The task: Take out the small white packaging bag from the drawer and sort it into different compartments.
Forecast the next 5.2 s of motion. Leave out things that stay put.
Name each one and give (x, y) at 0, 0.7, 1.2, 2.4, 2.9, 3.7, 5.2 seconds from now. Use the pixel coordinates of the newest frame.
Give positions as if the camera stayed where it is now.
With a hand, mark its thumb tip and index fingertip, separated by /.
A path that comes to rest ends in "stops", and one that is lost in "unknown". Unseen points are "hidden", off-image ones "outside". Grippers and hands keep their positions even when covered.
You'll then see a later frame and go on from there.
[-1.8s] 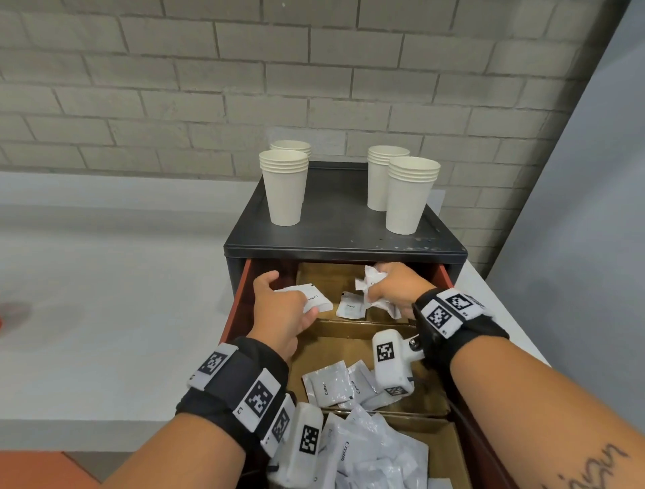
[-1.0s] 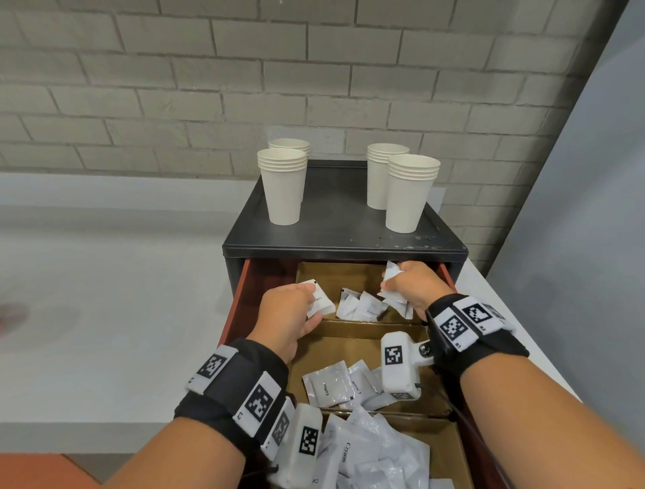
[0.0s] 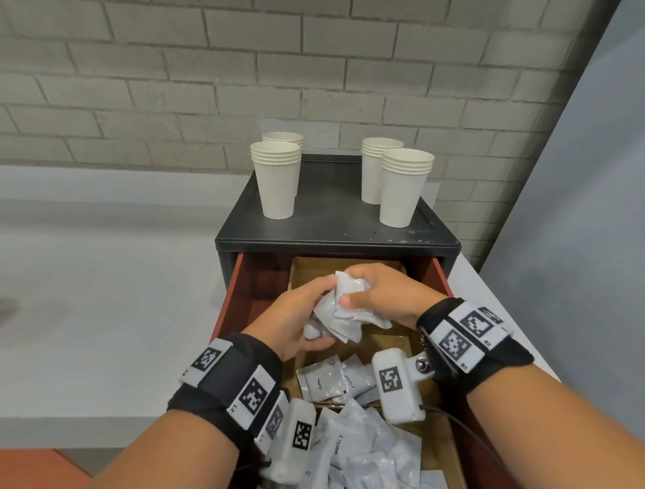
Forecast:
small bunch of white packets: (343, 309) (338, 297) (301, 282) (329, 298) (326, 295) (315, 293) (303, 294)
small white packet: hidden hidden hidden hidden (356, 275) (348, 349) (348, 349)
small white packet: hidden hidden hidden hidden hidden (359, 300) (368, 363)
left hand: (337, 283)/(342, 297) (346, 301)/(342, 290) (308, 273)/(295, 265) (334, 292)/(331, 284) (333, 302)/(329, 281) (308, 274)/(304, 272) (296, 271)/(298, 256)
right hand: (337, 302)/(334, 296) (345, 268)/(336, 259) (356, 353)/(364, 355) (339, 283)/(335, 271) (371, 265)/(368, 268) (366, 284)/(357, 287) (378, 280)/(374, 263)

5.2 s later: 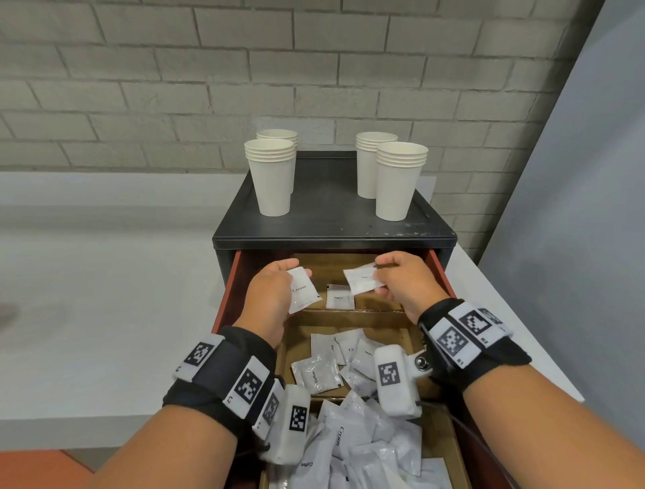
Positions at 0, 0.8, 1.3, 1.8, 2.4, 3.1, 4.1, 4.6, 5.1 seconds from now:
small white packet: (363, 278) (351, 297) (351, 297) (351, 297) (351, 297) (351, 297) hidden hidden hidden
handful of white packets: hidden hidden (376, 475) outside (388, 382) (308, 240) (295, 262) (315, 266) (297, 262)
small white packet: hidden hidden hidden hidden hidden (354, 262) (369, 275) hidden hidden
left hand: (294, 267)/(295, 253) (308, 280)/(312, 272) outside/(417, 416) outside/(389, 470) (392, 413)/(398, 369) (325, 238)/(321, 212) (303, 258)/(289, 246) (321, 265)/(316, 246) (305, 260)/(292, 245)
right hand: (375, 274)/(371, 257) (370, 280)/(353, 276) (459, 275)/(428, 260) (433, 333)/(423, 286) (437, 310)/(421, 276) (355, 255)/(346, 238) (383, 280)/(378, 258) (332, 284)/(324, 265) (365, 269)/(353, 252)

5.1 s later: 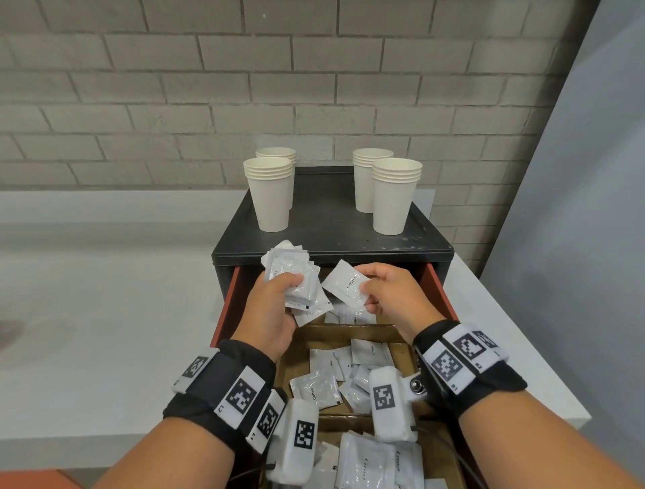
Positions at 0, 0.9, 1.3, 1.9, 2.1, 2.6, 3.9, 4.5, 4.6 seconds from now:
handful of white packets: (294, 277) (330, 296) (331, 292) (308, 282) (313, 285) (303, 284) (331, 305) (324, 297) (325, 297)
small white packet: hidden hidden hidden (328, 276) (335, 285) (363, 289) hidden hidden hidden
left hand: (303, 275)/(289, 261) (327, 281)/(338, 279) (334, 293)/(333, 271) (311, 282)/(296, 261) (321, 288)/(311, 266) (306, 279)/(292, 263) (344, 314)/(345, 280) (327, 292)/(331, 273) (329, 291)/(334, 273)
right hand: (362, 284)/(351, 266) (331, 296)/(322, 267) (354, 272)/(339, 271) (369, 275)/(365, 269) (340, 280)/(337, 270) (384, 284)/(369, 262) (321, 295)/(320, 272) (342, 281)/(344, 263) (341, 279)/(343, 271)

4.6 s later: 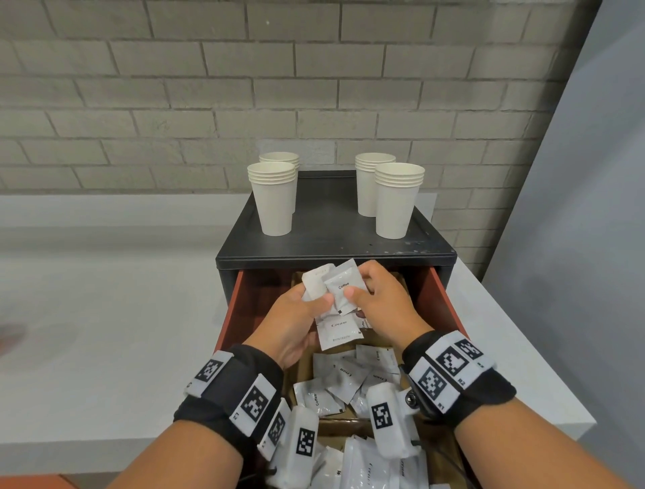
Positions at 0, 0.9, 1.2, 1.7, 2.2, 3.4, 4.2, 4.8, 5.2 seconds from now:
handful of white packets: (329, 300) (325, 306) (306, 293) (305, 278) (319, 291) hidden hidden hidden hidden
small white packet: hidden (341, 298) (368, 305) hidden hidden hidden hidden hidden hidden
small white packet: (339, 330) (332, 335) (316, 318) (336, 319) (353, 371) hidden hidden hidden hidden
white sugar packet: (315, 281) (317, 286) (300, 277) (305, 274) (353, 289) (334, 232) stops
left hand: (332, 295)/(338, 277) (330, 307)/(328, 288) (309, 289)/(298, 271) (306, 284)/(300, 270) (320, 292)/(320, 280) outside/(359, 448) outside outside outside/(356, 456)
right hand: (345, 283)/(346, 275) (349, 290)/(343, 276) (376, 292)/(362, 287) (346, 320)/(327, 293) (359, 281)/(352, 265) (460, 301)/(453, 278) (447, 339)/(448, 331) stops

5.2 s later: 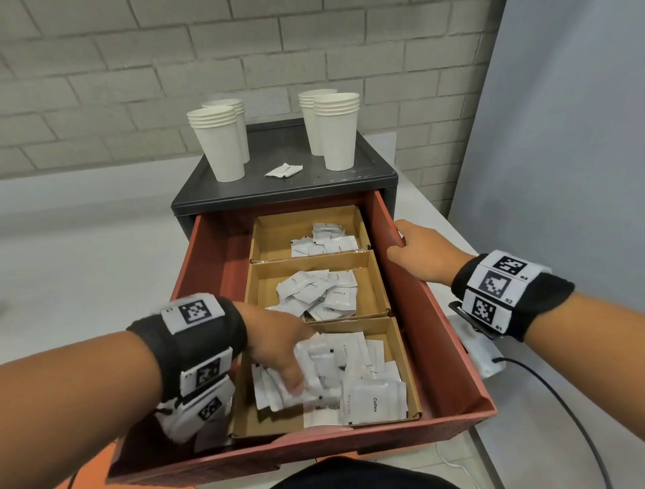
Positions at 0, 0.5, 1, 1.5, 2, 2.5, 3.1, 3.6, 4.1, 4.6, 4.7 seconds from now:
stack of white packets: (300, 373) (267, 225) (225, 179) hidden hidden hidden (251, 184) (276, 217) (274, 225) (264, 228) (262, 228)
small white packet: hidden hidden hidden hidden hidden hidden hidden hidden (282, 225) (307, 209) (317, 233)
left hand: (309, 393)/(317, 353) (280, 239)/(290, 222) (240, 179)/(242, 164) unknown
right hand: (387, 246)/(390, 245) (365, 218)/(385, 216) (213, 364)/(231, 340) unknown

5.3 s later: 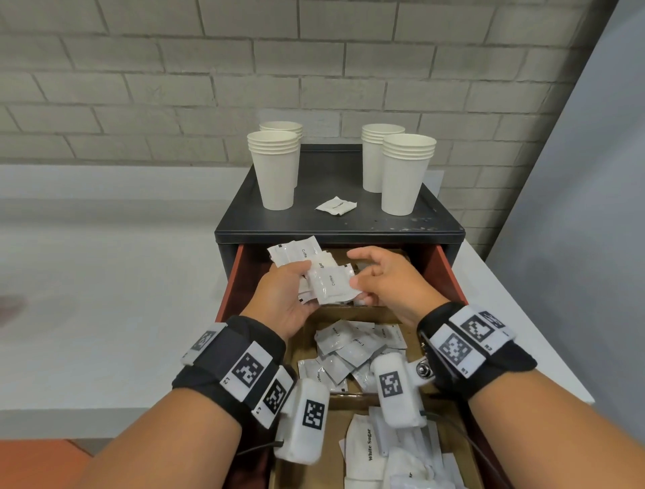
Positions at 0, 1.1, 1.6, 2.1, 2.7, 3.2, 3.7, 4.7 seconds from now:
stack of white packets: (302, 264) (309, 269) (311, 273) (304, 273) (304, 273) (306, 274) (321, 283) (310, 273)
small white packet: hidden (314, 254) (335, 263) (367, 266) (366, 267) (368, 271) hidden hidden
white sugar packet: hidden hidden hidden (300, 260) (301, 260) (303, 261) (318, 265) (321, 204)
small white packet: hidden hidden hidden (309, 282) (309, 284) (310, 285) (322, 286) (319, 282)
left hand: (312, 266)/(298, 252) (313, 256)/(314, 253) (318, 259)/(319, 256) (293, 256)/(297, 253) (295, 256)/(296, 255) (298, 257)/(298, 255) (318, 271)/(319, 264) (309, 268)/(311, 255)
right hand: (351, 281)/(345, 255) (358, 212)/(353, 195) (337, 253)/(331, 238) (387, 261)/(377, 250) (389, 266)/(377, 256) (386, 262)/(374, 261) (327, 281)/(329, 263) (314, 275)/(318, 260)

